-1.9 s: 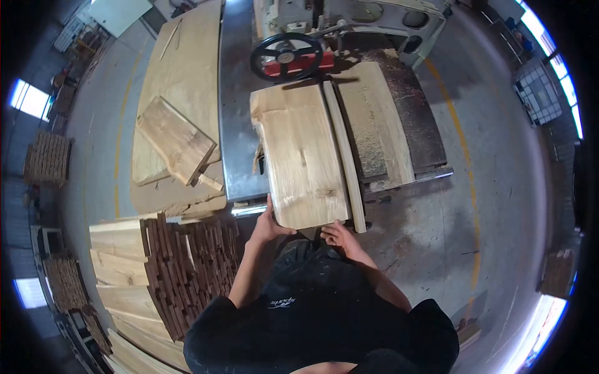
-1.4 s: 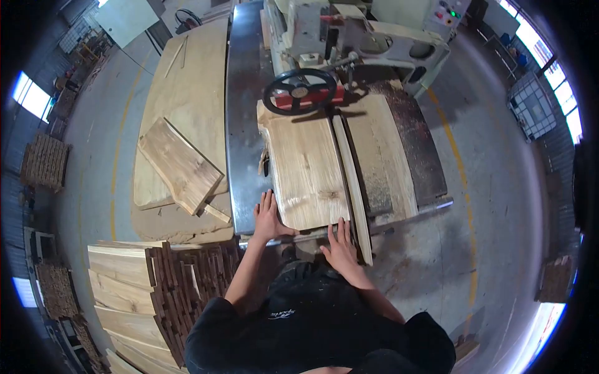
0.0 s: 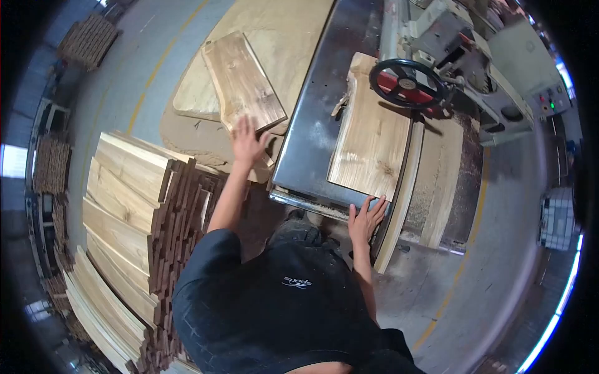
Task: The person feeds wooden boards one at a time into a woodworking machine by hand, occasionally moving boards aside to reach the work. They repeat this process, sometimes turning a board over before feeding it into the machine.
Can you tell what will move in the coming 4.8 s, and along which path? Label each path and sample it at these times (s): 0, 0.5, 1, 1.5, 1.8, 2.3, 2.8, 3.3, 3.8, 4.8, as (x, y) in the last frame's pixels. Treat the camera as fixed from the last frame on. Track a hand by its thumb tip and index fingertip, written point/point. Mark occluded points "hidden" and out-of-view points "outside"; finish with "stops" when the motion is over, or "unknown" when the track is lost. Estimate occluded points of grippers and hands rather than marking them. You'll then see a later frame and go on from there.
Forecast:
wide live-edge board with bark sliver: (373, 131) (379, 139) (378, 141) (374, 150) (378, 145) (380, 130) (383, 98) (368, 51) stops
narrow straight wooden board: hidden hidden hidden hidden hidden hidden outside outside (319, 36) (406, 198)
left hand: (268, 131)/(249, 115) (237, 130)/(228, 119) (378, 273)/(351, 263) (393, 142)/(368, 102) (362, 122)/(328, 97) (362, 161)/(356, 145) (357, 118)/(349, 101) (337, 124)/(336, 113) (320, 60)/(304, 48) (373, 225)/(369, 205)
right hand: (353, 205)/(372, 196) (358, 204)/(375, 197) (354, 205)/(373, 197) (353, 205)/(373, 196) (353, 205)/(373, 196) (351, 203)/(372, 195) (360, 163)/(385, 154) (375, 142)/(389, 136) (365, 171)/(376, 165) (348, 252)/(359, 240)

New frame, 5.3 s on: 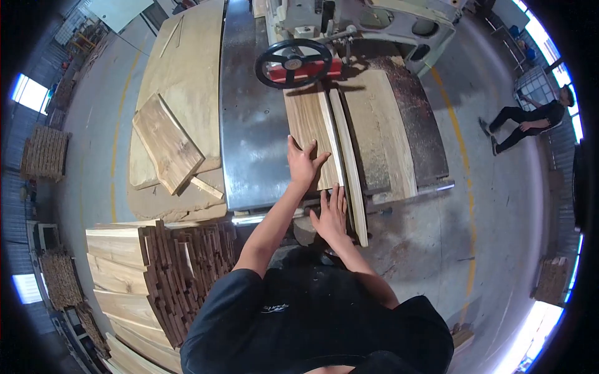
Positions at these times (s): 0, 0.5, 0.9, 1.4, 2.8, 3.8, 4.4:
wide live-edge board with bark sliver: (250, 58) (250, 58) (250, 58) (250, 58) (250, 58) (197, 111) (282, 164)
narrow straight wooden board: (311, 131) (294, 110) (296, 95) hidden hidden hidden hidden
tapered brown board with wavy edge: (168, 143) (168, 143) (168, 143) (201, 151) (296, 117) (260, 63) (260, 63)
left hand: (327, 155)/(312, 141) (283, 120)/(273, 112) (167, 181)/(154, 188) (225, 195)/(197, 188) (291, 182)/(268, 146) (223, 144)/(192, 136) (292, 241)/(282, 212)
right hand: (312, 212)/(326, 192) (301, 169)/(316, 150) (295, 138)/(309, 115) (292, 171)/(297, 158) (305, 184)/(323, 162) (302, 159)/(309, 145) (314, 230)/(315, 216)

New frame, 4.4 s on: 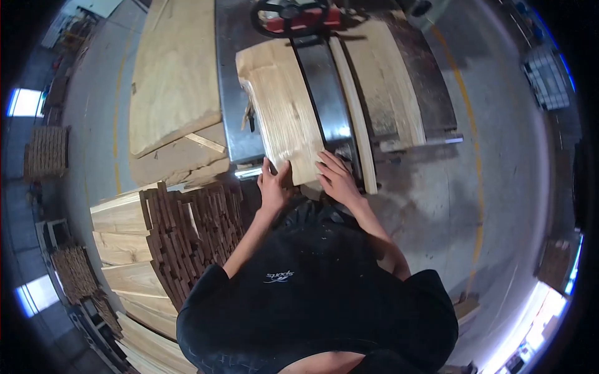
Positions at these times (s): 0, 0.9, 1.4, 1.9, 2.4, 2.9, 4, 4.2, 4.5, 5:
wide live-edge board with bark sliver: (283, 108) (319, 113) (306, 86) (298, 78) (300, 76) (299, 69) (285, 41) (279, 37) (269, 27) outside
tapered brown board with wavy edge: (256, 18) (256, 18) (256, 18) (256, 18) (256, 18) (256, 18) (256, 18) (256, 18) (256, 18) (220, 84)
left hand: (297, 191)/(285, 160) (315, 184)/(314, 163) (307, 152)/(302, 129) (301, 150)/(297, 127) (299, 135)/(295, 113) (300, 129)/(297, 110) (300, 112)/(296, 94) (294, 94)/(290, 79) (267, 60)/(254, 54) (234, 97)/(215, 96)
right hand: (319, 176)/(319, 162) (326, 202)/(339, 176) (316, 170)/(332, 145) (312, 172)/(332, 144) (315, 157)/(329, 130) (310, 151)/(328, 125) (308, 123)/(321, 107) (307, 103)/(316, 92) (300, 81)/(310, 68) (303, 139)/(309, 119)

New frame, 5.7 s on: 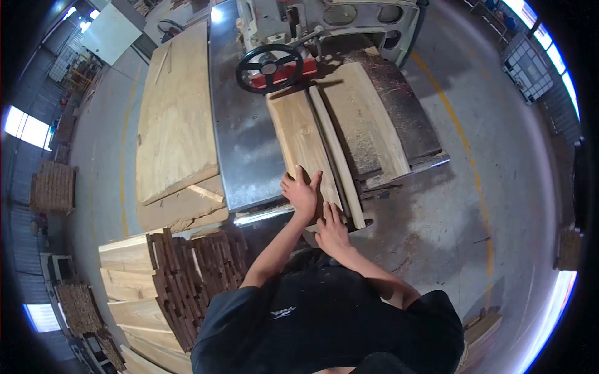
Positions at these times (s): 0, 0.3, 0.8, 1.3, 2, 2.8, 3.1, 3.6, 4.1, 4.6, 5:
tapered brown board with wavy edge: (301, 145) (298, 143) (290, 131) (286, 120) stops
left hand: (319, 174)/(297, 167) (319, 168)/(297, 163) (314, 153)/(293, 145) (305, 126)/(284, 120) stops
right hand: (317, 234)/(321, 220) (316, 233)/(321, 215) (313, 219)/(317, 194) (301, 193)/(308, 163) (303, 187)/(308, 166) stops

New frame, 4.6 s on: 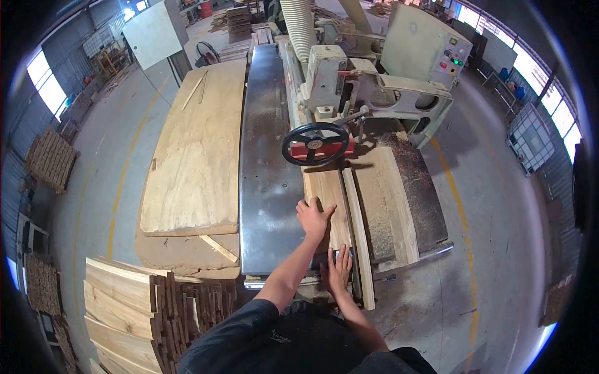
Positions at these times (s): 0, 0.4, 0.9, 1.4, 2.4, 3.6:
wide live-edge board with bark sliver: hidden hidden (265, 45) (265, 45) (246, 242) (330, 234)
tapered brown board with wavy edge: (327, 203) (327, 204) (327, 203) (321, 184) hidden hidden
left hand: (334, 207)/(315, 201) (334, 207)/(315, 200) (333, 208)/(315, 198) (296, 176)/(284, 169) (281, 289)/(264, 270) (320, 287)/(321, 267)
right hand: (323, 265)/(330, 248) (323, 264)/(331, 247) (323, 268)/(331, 249) (318, 236)/(326, 217) (301, 281)/(297, 274) (338, 277)/(340, 266)

